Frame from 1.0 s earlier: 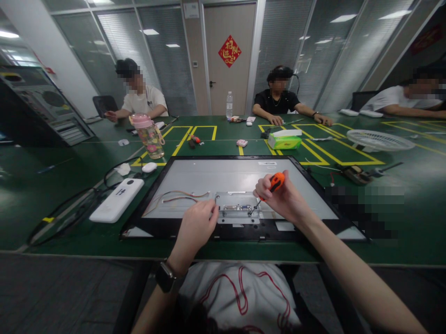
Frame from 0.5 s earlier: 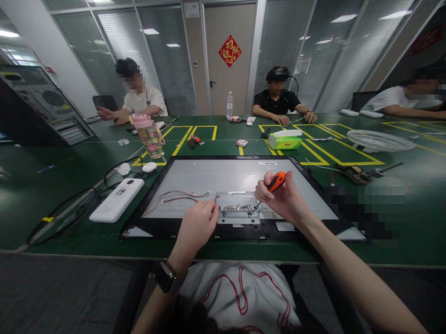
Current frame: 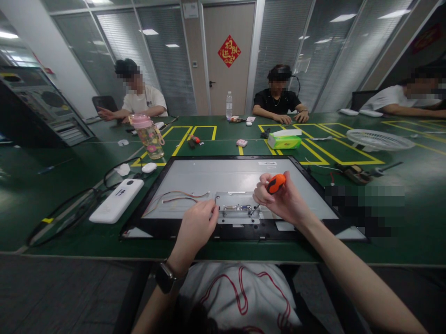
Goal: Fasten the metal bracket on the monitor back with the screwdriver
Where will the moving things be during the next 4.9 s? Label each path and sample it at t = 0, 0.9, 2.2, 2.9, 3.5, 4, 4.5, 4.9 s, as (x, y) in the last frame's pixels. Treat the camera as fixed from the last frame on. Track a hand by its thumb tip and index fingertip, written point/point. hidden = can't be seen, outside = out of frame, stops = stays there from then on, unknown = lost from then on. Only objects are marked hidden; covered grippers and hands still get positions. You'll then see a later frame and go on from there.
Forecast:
orange and black screwdriver: (270, 190) (258, 184) (262, 184) stops
right hand: (288, 168)/(265, 186) (253, 190)/(250, 178) (259, 189)/(264, 165) (259, 190)/(263, 163) (262, 189)/(265, 165) (257, 190)/(263, 166) stops

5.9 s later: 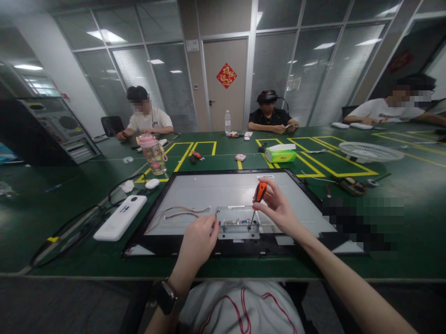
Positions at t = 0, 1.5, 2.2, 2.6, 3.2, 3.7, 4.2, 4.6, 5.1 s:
right hand: (254, 203)/(257, 181) (256, 203)/(257, 180) (257, 204)/(259, 181) (258, 204)/(259, 182) (257, 205)/(259, 183) (257, 202)/(259, 179) (259, 200)/(259, 178) (265, 197)/(262, 182) (272, 191)/(264, 181)

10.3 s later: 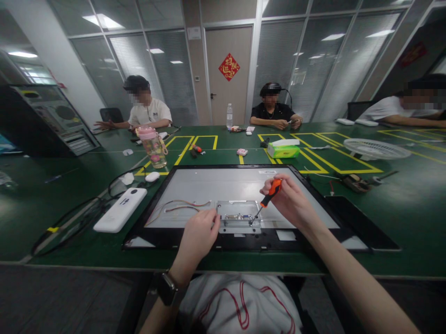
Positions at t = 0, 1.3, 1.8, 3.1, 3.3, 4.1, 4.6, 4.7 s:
orange and black screwdriver: (268, 197) (268, 198) (267, 198) (232, 192) (233, 195) (232, 199) (240, 196) (239, 196)
left hand: (217, 216)/(216, 225) (217, 217)/(216, 224) (216, 216)/(216, 225) (217, 217)/(216, 223) (217, 217)/(216, 224) (217, 216)/(216, 224) (223, 223)/(222, 232) (223, 224)/(223, 232)
right hand: (282, 183)/(276, 179) (279, 186)/(276, 185) (279, 186)/(274, 185) (231, 193)/(230, 173) (232, 194)/(232, 176) (229, 201)/(228, 186) (236, 193)/(237, 179) (236, 194)/(236, 179)

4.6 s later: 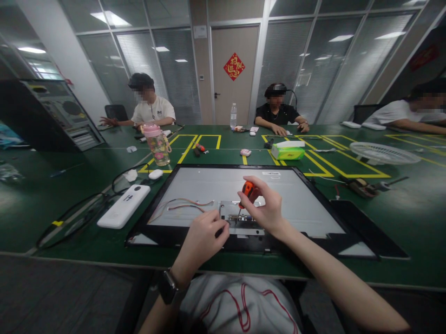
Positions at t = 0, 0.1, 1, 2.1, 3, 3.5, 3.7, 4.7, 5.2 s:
orange and black screwdriver: (245, 197) (244, 197) (245, 198) (242, 202) (238, 202) (246, 195) (249, 192) (252, 187) (253, 185)
left hand: (226, 224)/(224, 233) (226, 224)/(225, 233) (228, 227)/(227, 233) (223, 220)/(220, 232) (224, 220)/(223, 228) (224, 226)/(232, 227) (222, 224)/(231, 227) stops
right hand: (241, 194)/(242, 179) (241, 194)/(242, 179) (241, 196)/(245, 179) (240, 199)/(243, 183) (237, 201)/(238, 185) (247, 191)/(253, 176) (250, 186)/(256, 172) (255, 179)/(261, 167) (256, 177)/(263, 166)

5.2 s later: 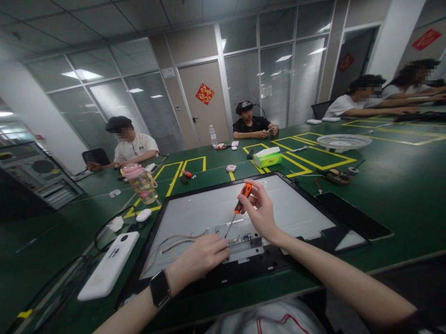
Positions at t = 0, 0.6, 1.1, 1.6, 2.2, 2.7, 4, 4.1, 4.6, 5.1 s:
orange and black screwdriver: (240, 204) (241, 206) (236, 216) (233, 221) (233, 221) (229, 221) (229, 220) stops
left hand: (227, 255)/(228, 255) (226, 252)/(223, 259) (226, 252)/(223, 257) (226, 253)/(223, 256) (227, 253)/(223, 256) (223, 253)/(224, 256) (215, 247)/(219, 254) stops
right hand: (240, 196)/(244, 183) (240, 199)/(243, 185) (234, 210)/(235, 195) (230, 217)/(230, 202) (231, 217)/(230, 202) (228, 218)/(223, 206) (232, 208)/(222, 201) stops

